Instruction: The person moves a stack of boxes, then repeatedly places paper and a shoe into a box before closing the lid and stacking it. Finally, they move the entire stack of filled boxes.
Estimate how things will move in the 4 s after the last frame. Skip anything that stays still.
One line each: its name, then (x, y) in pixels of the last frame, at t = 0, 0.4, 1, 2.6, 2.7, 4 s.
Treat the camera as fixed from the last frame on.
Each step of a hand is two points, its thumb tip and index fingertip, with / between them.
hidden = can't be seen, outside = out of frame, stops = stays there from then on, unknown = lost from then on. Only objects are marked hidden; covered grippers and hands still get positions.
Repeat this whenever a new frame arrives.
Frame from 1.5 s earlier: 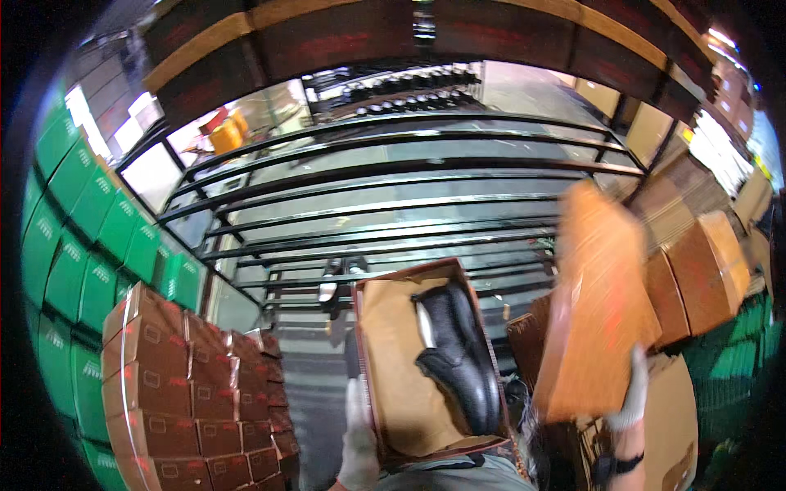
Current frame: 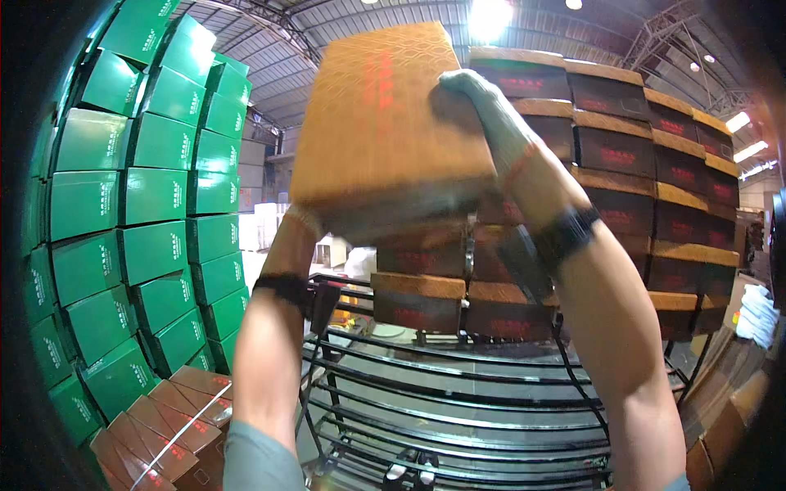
brown shoe box base: (395, 223) (422, 146) hidden hidden hidden hidden
orange patterned box lid: (387, 117) (419, 112) hidden hidden hidden hidden
bundle of nested brown boxes: (169, 436) (169, 436) (199, 447) outside outside (308, 480)
white binding string: (182, 432) (182, 432) (190, 435) outside outside hidden
left hand: (365, 199)/(360, 169) (396, 171)/(397, 164) unknown
right hand: (460, 82)/(442, 94) (445, 169)/(455, 145) (260, 372)/(262, 373) (323, 479)/(330, 478) (335, 489)/(341, 487) unknown

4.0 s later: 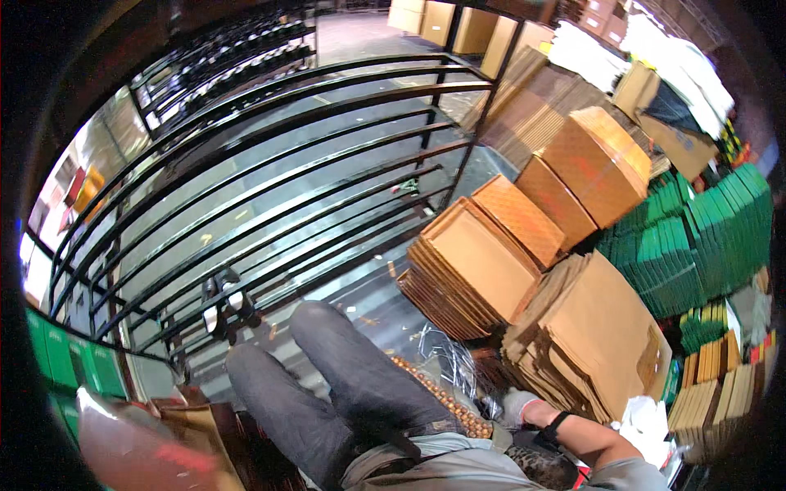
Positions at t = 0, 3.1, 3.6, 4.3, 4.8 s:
bundle of nested brown boxes: (147, 452) (217, 448) stops
black leather shoe: (215, 307) (336, 312) (318, 335) hidden hidden
brown packing paper sheet: hidden (343, 356) (303, 333) hidden hidden
brown shoe box base: hidden (273, 359) (273, 359) (326, 378) (141, 378)
orange patterned box lid: (481, 260) (481, 260) (481, 260) (360, 356) (310, 321)
left hand: outside/(126, 476) (355, 389)/(345, 366) (375, 384)/(352, 349) (364, 426)/(300, 385) (277, 342)/(268, 323)
right hand: (506, 413)/(508, 411) (423, 357)/(410, 316) (368, 292)/(350, 265) (419, 380)/(423, 323) (356, 307)/(354, 274)

